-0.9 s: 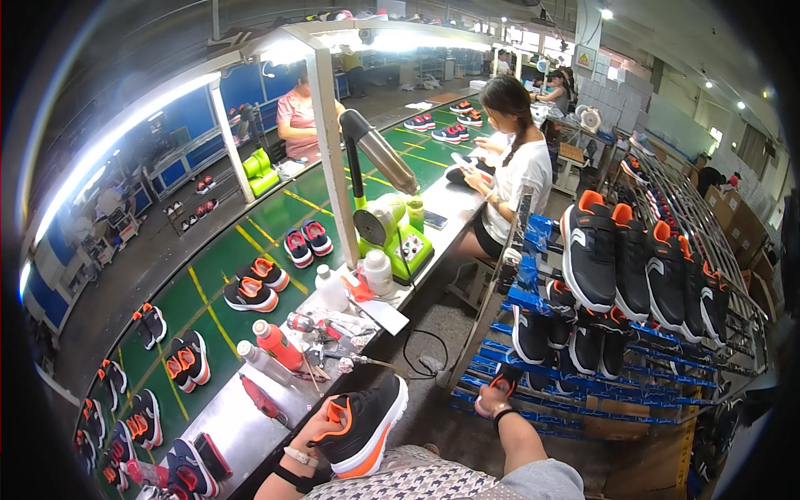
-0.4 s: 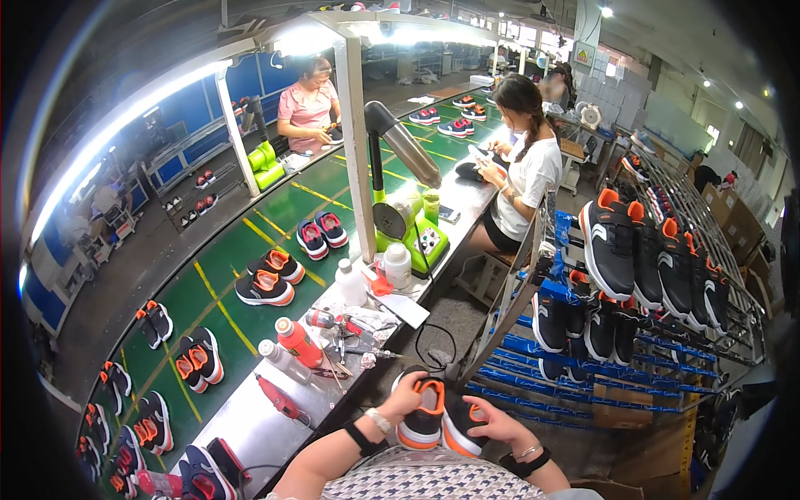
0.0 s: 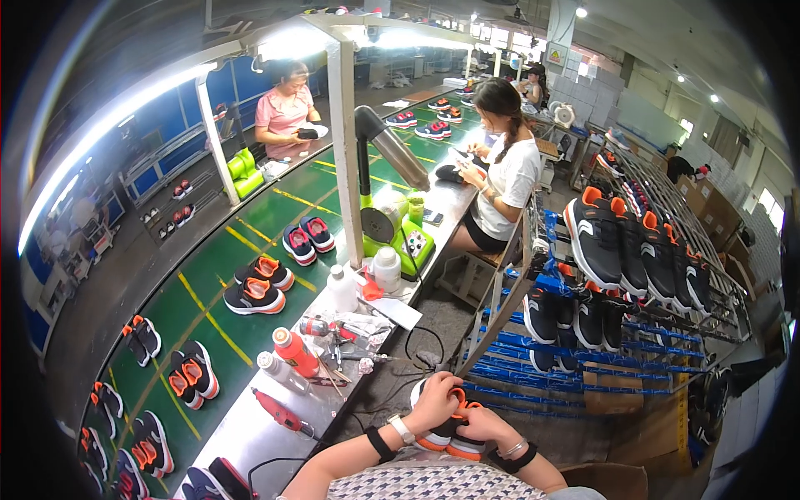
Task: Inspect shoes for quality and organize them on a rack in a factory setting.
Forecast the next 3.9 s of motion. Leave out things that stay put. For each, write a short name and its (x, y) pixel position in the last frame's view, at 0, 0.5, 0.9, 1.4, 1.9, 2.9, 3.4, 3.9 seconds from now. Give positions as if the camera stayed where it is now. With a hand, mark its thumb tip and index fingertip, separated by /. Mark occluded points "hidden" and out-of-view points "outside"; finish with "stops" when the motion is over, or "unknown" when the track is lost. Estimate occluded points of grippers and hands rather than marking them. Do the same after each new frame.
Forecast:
black sneaker with orange and white sole: (432, 421) (436, 424) (452, 424) (482, 418) (477, 408) (485, 406) (433, 368) (179, 290)
black sneaker with orange and white sole: (468, 432) (470, 438) (487, 437) (513, 431) (513, 411) (516, 409) (482, 354) (187, 244)
left hand: (458, 394)/(456, 377) (481, 419)/(467, 413) (486, 437)/(483, 416) (510, 434)/(512, 414) (515, 423)/(496, 413) (524, 425)/(501, 409) (453, 394)/(437, 345) (187, 265)/(178, 260)
right hand: (458, 431)/(451, 418) (454, 426)/(454, 423) (480, 440)/(475, 413) (508, 429)/(514, 414) (521, 414)/(520, 397) (530, 392)/(530, 386) (508, 397)/(508, 395) (443, 408)/(443, 405)

